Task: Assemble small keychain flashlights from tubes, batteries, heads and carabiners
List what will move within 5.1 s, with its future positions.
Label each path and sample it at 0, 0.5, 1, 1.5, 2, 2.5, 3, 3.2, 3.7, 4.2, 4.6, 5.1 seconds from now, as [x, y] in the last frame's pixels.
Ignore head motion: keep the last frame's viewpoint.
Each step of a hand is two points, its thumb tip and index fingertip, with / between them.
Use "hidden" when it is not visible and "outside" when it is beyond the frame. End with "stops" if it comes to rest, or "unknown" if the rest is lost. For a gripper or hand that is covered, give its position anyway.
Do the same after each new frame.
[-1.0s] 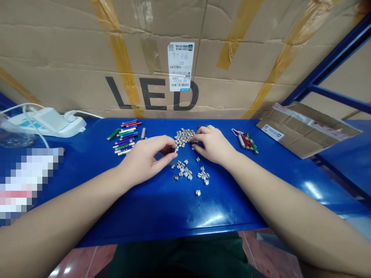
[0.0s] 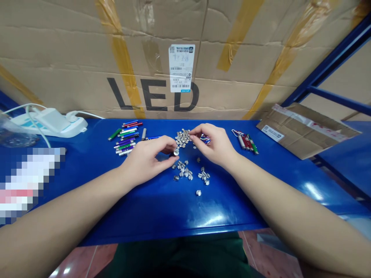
silver button battery: hidden hidden hidden [194, 147] [214, 178] [229, 225] [229, 190] [187, 154] [176, 154] hidden hidden hidden
right hand: [191, 139]/[189, 140] [183, 154]/[181, 155] [187, 149]/[182, 149] [198, 149]/[195, 150] [222, 190]/[213, 184] [236, 230]/[229, 232] [231, 193]/[230, 198] [193, 157]/[192, 161] [179, 156]/[179, 158] [203, 139]/[200, 138] [197, 145]/[195, 147] [193, 149]/[193, 151]

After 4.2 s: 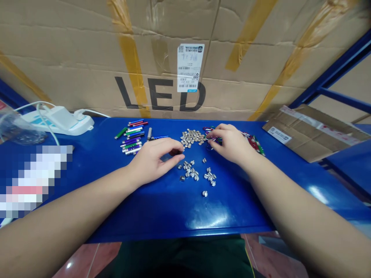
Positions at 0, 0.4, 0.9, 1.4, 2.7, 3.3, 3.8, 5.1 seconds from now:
black carabiner: hidden hidden hidden hidden [234, 152] [283, 150] [214, 159] hidden
right hand: [209, 140]/[206, 139] [203, 145]/[200, 147] [199, 149]/[200, 152] [191, 153]/[192, 156] [230, 158]/[235, 157] [273, 154]/[277, 151] [219, 164]/[217, 155] [199, 152]/[200, 154]

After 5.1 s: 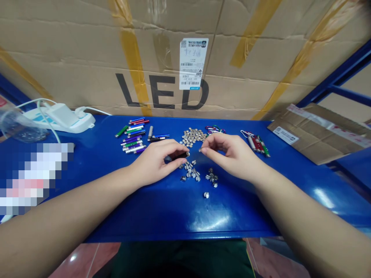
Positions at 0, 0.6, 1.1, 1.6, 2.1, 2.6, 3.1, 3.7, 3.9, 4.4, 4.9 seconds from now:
black flashlight tube: [181, 154] [182, 156] [185, 157] [187, 159] [181, 157] [180, 155] [187, 159] [187, 161] [188, 162] [188, 160] [186, 157]
silver flashlight end cap: [201, 151] [192, 156] [192, 157] [194, 159] [192, 155] [191, 153] hidden hidden hidden hidden [193, 157]
left hand: [187, 160]/[188, 153] [188, 161]/[193, 156] [187, 160]/[192, 155] [188, 161]/[194, 156] [188, 159]/[191, 152] [187, 158]/[191, 151] [187, 163]/[193, 156] [189, 164]/[193, 160] [187, 165]/[192, 160] [190, 164]/[194, 158] [189, 162]/[192, 156]
right hand: [201, 152]/[202, 154] [194, 158]/[193, 161] [191, 157]/[195, 153] [188, 152]/[197, 163] [195, 155]/[195, 158] [194, 159]/[197, 162] [192, 155]/[197, 169] [194, 160]/[200, 172] [193, 159]/[201, 170] [193, 157]/[201, 171] [193, 160]/[195, 165]

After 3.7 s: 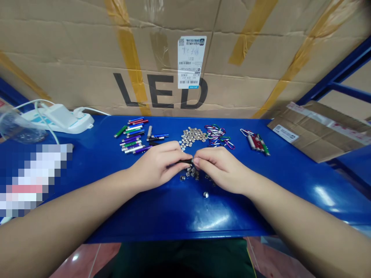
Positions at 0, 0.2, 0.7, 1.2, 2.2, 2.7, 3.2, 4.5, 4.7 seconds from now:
black flashlight tube: [186, 161] [187, 162] [187, 159] [185, 157] [186, 160] [185, 159] [188, 160] [177, 148] [177, 153]
black carabiner: hidden hidden hidden hidden hidden hidden hidden [204, 142] [193, 153]
silver flashlight end cap: hidden hidden hidden [192, 156] [192, 158] [192, 159] hidden [184, 146] [185, 150]
left hand: [188, 164]/[193, 159] [186, 165]/[191, 159] [189, 163]/[193, 158] [188, 161]/[191, 156] [188, 163]/[192, 158] [188, 163]/[191, 156] [188, 164]/[192, 159] [181, 151]/[187, 145] [188, 154]/[190, 151]
right hand: [193, 159]/[200, 172] [192, 159]/[200, 169] [191, 156]/[201, 171] [192, 159]/[194, 164] [191, 153]/[197, 167] [193, 160]/[196, 163] [191, 159]/[199, 163] [202, 145]/[206, 135] [194, 153]/[199, 145]

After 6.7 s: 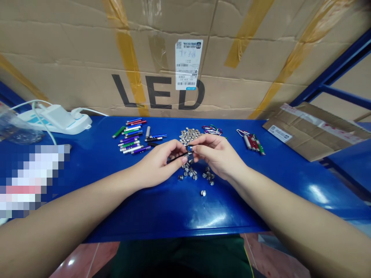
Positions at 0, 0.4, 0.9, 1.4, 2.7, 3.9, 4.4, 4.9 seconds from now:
black flashlight tube: [179, 157] [184, 155] [180, 150] [181, 152] hidden hidden [240, 142] [240, 142]
black carabiner: [190, 149] [190, 147] [190, 142] [193, 140] hidden hidden hidden hidden
left hand: [188, 159]/[186, 156] [188, 160]/[184, 156] [185, 153]/[185, 142] [186, 157]/[188, 146] [153, 132]/[152, 125] [159, 146]/[160, 146] [157, 140]/[155, 138] [147, 151]/[143, 150]
right hand: [191, 148]/[192, 145] [189, 146]/[191, 142] [191, 144]/[194, 140] [191, 151]/[192, 139] [249, 129]/[260, 126] [227, 141]/[232, 142] [228, 133]/[237, 132] [227, 138]/[234, 135]

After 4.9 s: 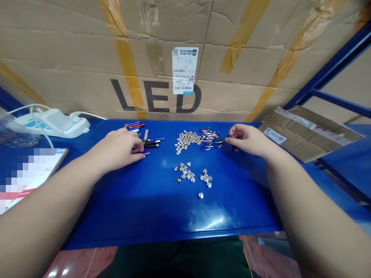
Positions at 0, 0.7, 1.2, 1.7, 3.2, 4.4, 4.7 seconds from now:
purple flashlight tube: [142, 154] [165, 148] [167, 152] [172, 154] [178, 153] [180, 156] [181, 156]
left hand: [145, 154]/[141, 153] [171, 151]/[165, 150] [172, 154]/[168, 153] [177, 157]/[181, 149] [180, 157]/[184, 151] stops
right hand: [223, 141]/[231, 138] [187, 155]/[176, 153] [196, 155]/[194, 156] [198, 156]/[197, 159] [188, 153]/[187, 153] [186, 156]/[190, 156] [186, 156]/[188, 155]

